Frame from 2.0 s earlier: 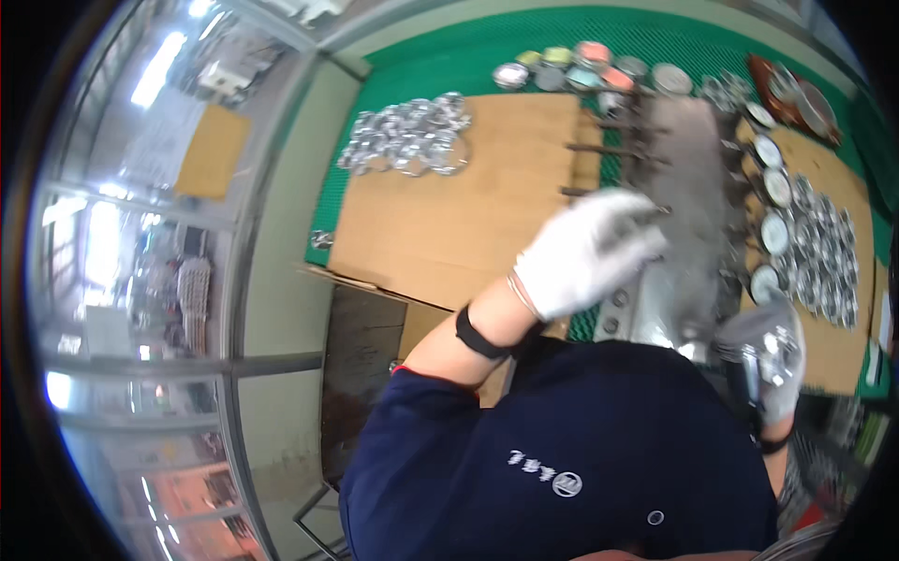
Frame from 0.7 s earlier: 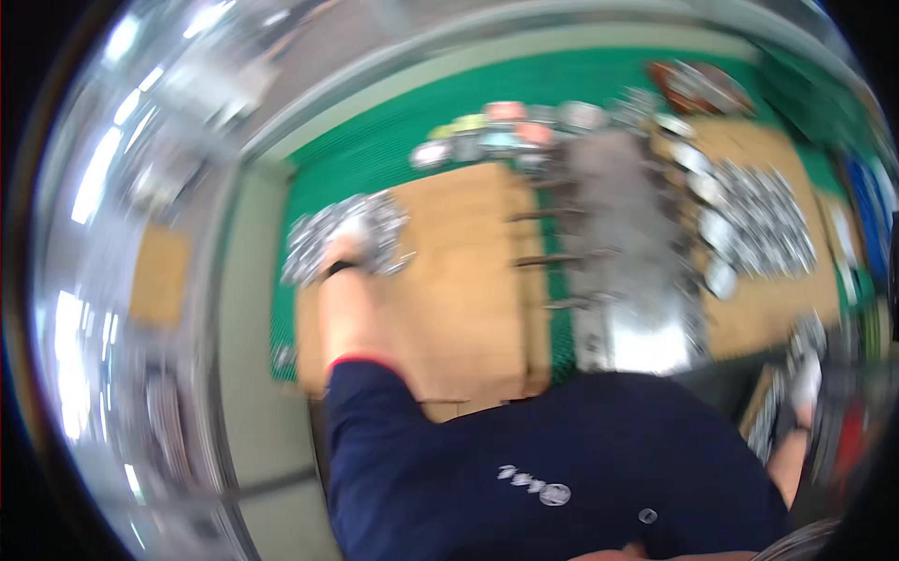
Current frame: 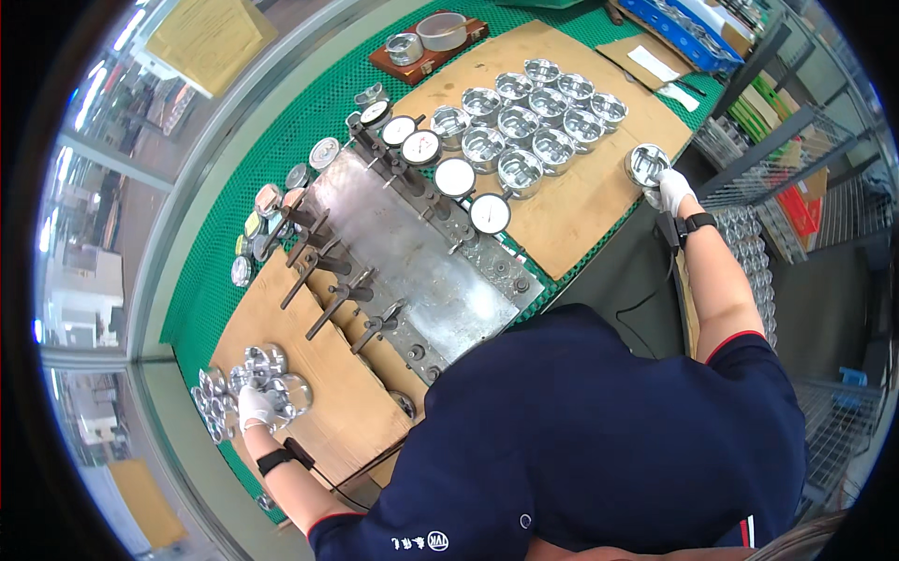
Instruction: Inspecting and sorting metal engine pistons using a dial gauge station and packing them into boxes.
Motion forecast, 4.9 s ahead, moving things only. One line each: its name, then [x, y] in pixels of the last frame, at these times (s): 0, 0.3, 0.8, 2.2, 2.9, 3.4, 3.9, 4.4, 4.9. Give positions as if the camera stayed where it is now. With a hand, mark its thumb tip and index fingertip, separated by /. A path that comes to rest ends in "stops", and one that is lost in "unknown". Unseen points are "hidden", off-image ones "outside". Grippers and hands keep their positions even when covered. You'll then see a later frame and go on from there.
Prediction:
silver metal piston: [648, 165] [647, 139] [627, 135] stops
bunch of silver pistons: [271, 386] [324, 394] [317, 435] [304, 393] stops
silver metal piston: hidden hidden [341, 444] [436, 285] [421, 271] [444, 284] [619, 160] [611, 162] [595, 167]
silver metal piston: hidden hidden [323, 434] [323, 434] [323, 434] [323, 434] [318, 436] [351, 410] [446, 305]
left hand: [274, 394]/[268, 382] [331, 413]/[321, 400] [366, 396]/[348, 391] [455, 301]/[398, 260] [441, 292]/[395, 240] [453, 300]/[416, 262] [336, 426]/[305, 421] [332, 412]/[304, 403] [446, 336]/[408, 288]
right hand: [653, 172]/[646, 175] [647, 145]/[641, 148] [626, 99]/[619, 102] [488, 323]/[473, 272] [477, 313]/[465, 261] [484, 303]/[464, 246] [627, 166]/[623, 174] [557, 176]/[548, 158] [466, 324]/[411, 270]

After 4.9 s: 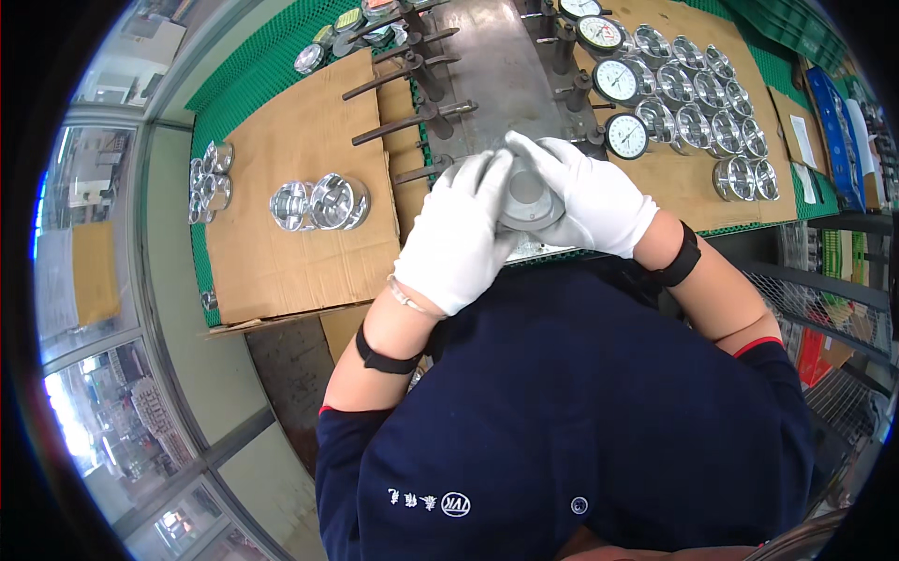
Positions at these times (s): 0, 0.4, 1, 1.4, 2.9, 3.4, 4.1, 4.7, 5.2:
silver metal piston: [527, 194] [536, 157] [530, 146] [638, 225] [707, 173] [707, 173] [707, 173] [707, 173] hidden
silver metal piston: [339, 202] [339, 202] [339, 202] [339, 202] [533, 179] [525, 149] [536, 175] [668, 189] [633, 162]
left hand: [508, 224]/[505, 151] [533, 188]/[523, 107] [530, 176]/[521, 95] [501, 214]/[483, 166] [531, 214]/[525, 136] [525, 181]/[520, 101] [537, 192]/[527, 117] [479, 539]/[449, 531] [648, 289]/[647, 278]
right hand: [533, 226]/[516, 136] [559, 231]/[563, 172] [552, 225]/[561, 163] [657, 185]/[638, 143] [556, 218]/[545, 134] [559, 231]/[564, 170] [561, 228]/[580, 146] [678, 199]/[668, 206] [653, 156]/[648, 128]

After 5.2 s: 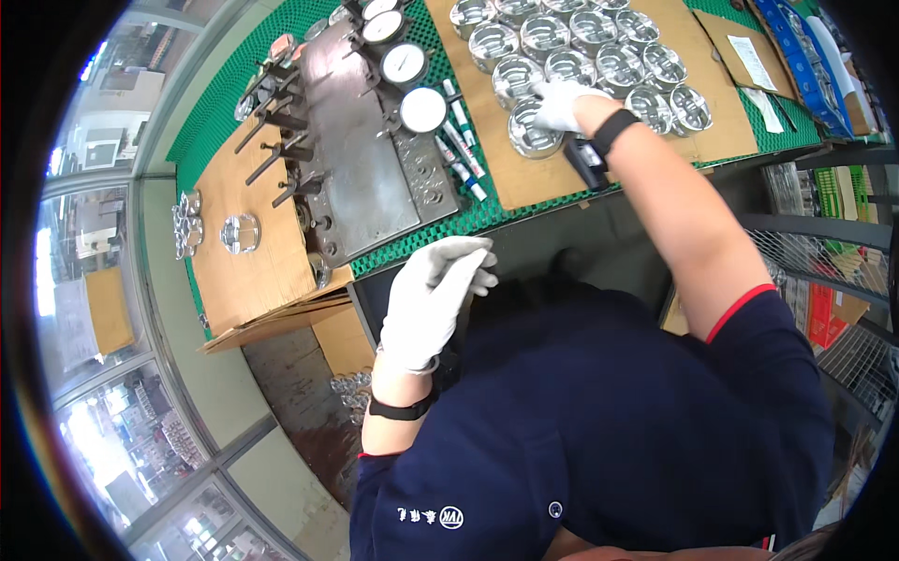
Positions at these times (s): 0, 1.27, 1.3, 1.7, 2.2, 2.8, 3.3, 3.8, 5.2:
bunch of silver pistons: [545, 98] [649, 448] [646, 451] [670, 433] [664, 441] [645, 420] [650, 412] [677, 399] hidden
bunch of silver pistons: hidden [481, 23] [485, 22] [479, 86] [695, 342] [661, 328] [659, 315] [653, 327] [694, 419]
left hand: [470, 257]/[479, 246] [501, 28]/[484, 32] [501, 28]/[485, 33] [515, 81]/[505, 78] [691, 366]/[697, 337] [656, 338]/[663, 333] [654, 325]/[662, 320] [649, 336]/[661, 333] [694, 423]/[697, 418]
right hand: [537, 117]/[535, 89] [648, 445]/[654, 447] [647, 448]/[651, 450] [669, 436]/[670, 433] [664, 441]/[664, 440] [642, 420]/[639, 419] [645, 416]/[645, 411] [671, 401]/[674, 399] [660, 398]/[656, 412]

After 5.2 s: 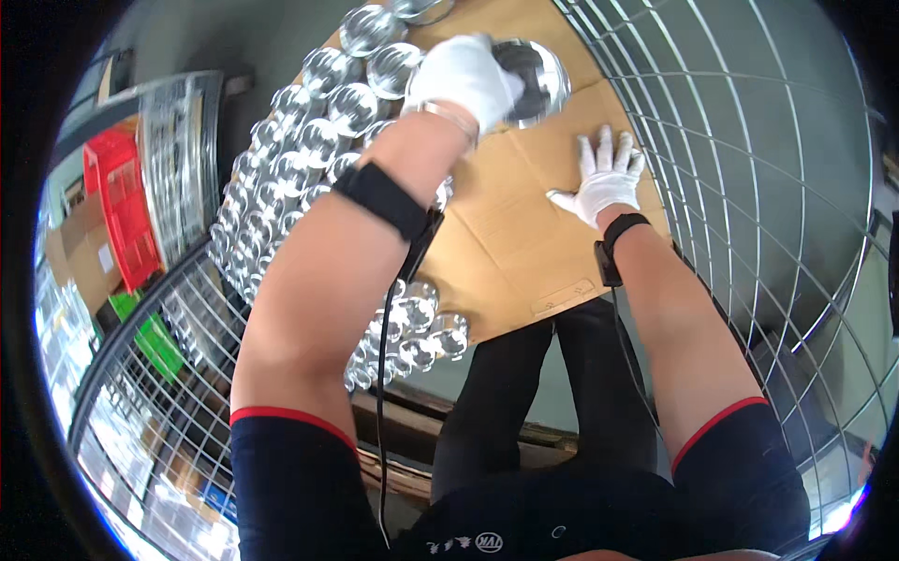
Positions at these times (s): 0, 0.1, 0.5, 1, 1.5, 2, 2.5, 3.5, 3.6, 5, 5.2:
bunch of silver pistons: [503, 81] [521, 40] [490, 9] [503, 6] stops
bunch of silver pistons: outside outside outside outside outside outside outside outside outside [495, 110] [484, 118]
bunch of silver pistons: outside outside outside outside outside outside outside [411, 560] [410, 558] [479, 404] [473, 341]
left hand: [511, 81]/[489, 70] [522, 40]/[500, 33] [496, 8]/[480, 6] [507, 13]/[481, 7] [447, 465]/[443, 458] [479, 529]/[484, 516] outside [406, 547]/[400, 539] [402, 546]/[397, 540] [524, 416]/[505, 385] [517, 342]/[506, 319]

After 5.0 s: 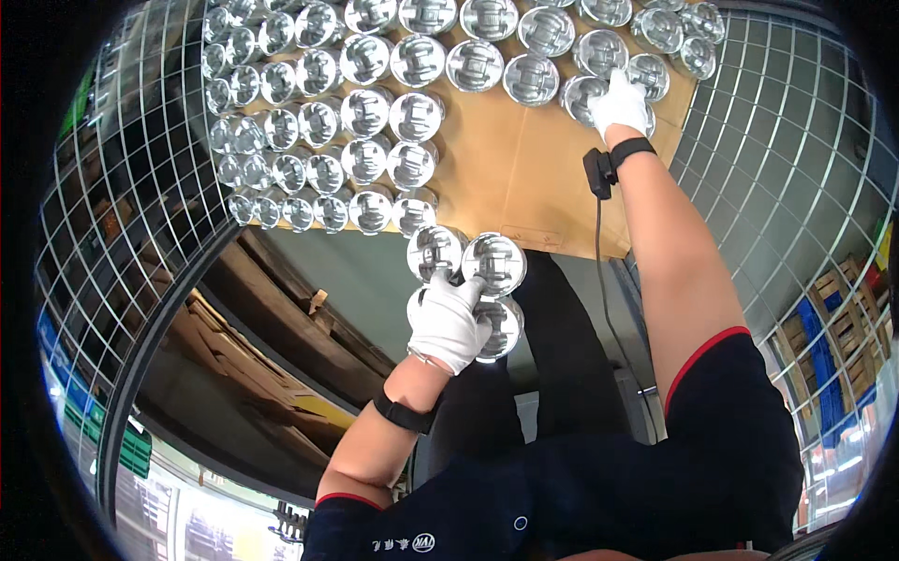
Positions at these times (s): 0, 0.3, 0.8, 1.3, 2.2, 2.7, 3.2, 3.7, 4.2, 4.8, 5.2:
bunch of silver pistons: [466, 292] [483, 228] [494, 152] [486, 150] hidden hidden hidden hidden hidden hidden hidden
large brown cardboard sheet: hidden hidden hidden hidden hidden outside outside outside outside [475, 544] [483, 534]
left hand: [483, 324]/[478, 285] [501, 252]/[504, 226] [506, 175]/[513, 158] [500, 177]/[506, 150] outside outside [452, 533]/[449, 541] [457, 530]/[455, 533] [477, 535]/[472, 531] [495, 534]/[501, 530] [534, 512]/[553, 507]
right hand: [592, 100]/[612, 81] [590, 101]/[628, 69] [627, 221]/[646, 194] [612, 236]/[631, 205] [628, 311]/[634, 277] [560, 278]/[545, 253] [359, 491]/[349, 482] [422, 526]/[417, 516] [451, 522]/[457, 514] [459, 520]/[465, 515] [461, 505]/[464, 496]

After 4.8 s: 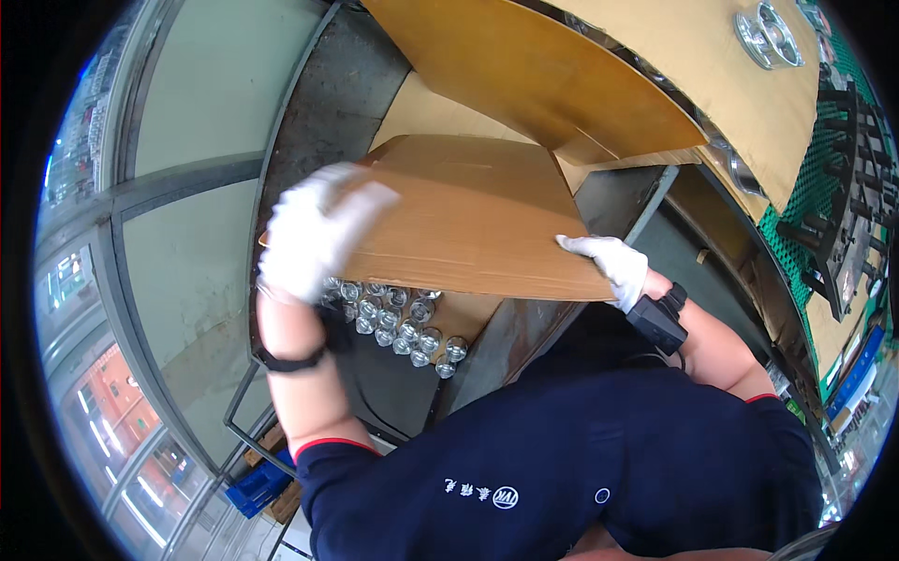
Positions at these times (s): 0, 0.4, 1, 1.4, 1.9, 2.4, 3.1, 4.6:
large brown cardboard sheet: [457, 222] [462, 250] [516, 442] outside [781, 550] [735, 529] [716, 466] [715, 417]
left hand: [377, 216]/[346, 202] [323, 255]/[305, 279] [289, 439]/[276, 435] [309, 556]/[293, 529] [672, 500]/[619, 449] [768, 449]/[780, 437] [732, 402]/[739, 386] [722, 348]/[731, 343]
right hand: [560, 238]/[550, 252] [567, 256]/[560, 259] [588, 372]/[588, 365] outside/[619, 537] [758, 528]/[775, 507] [659, 514]/[659, 507] [642, 458]/[638, 450] [653, 406]/[644, 408]

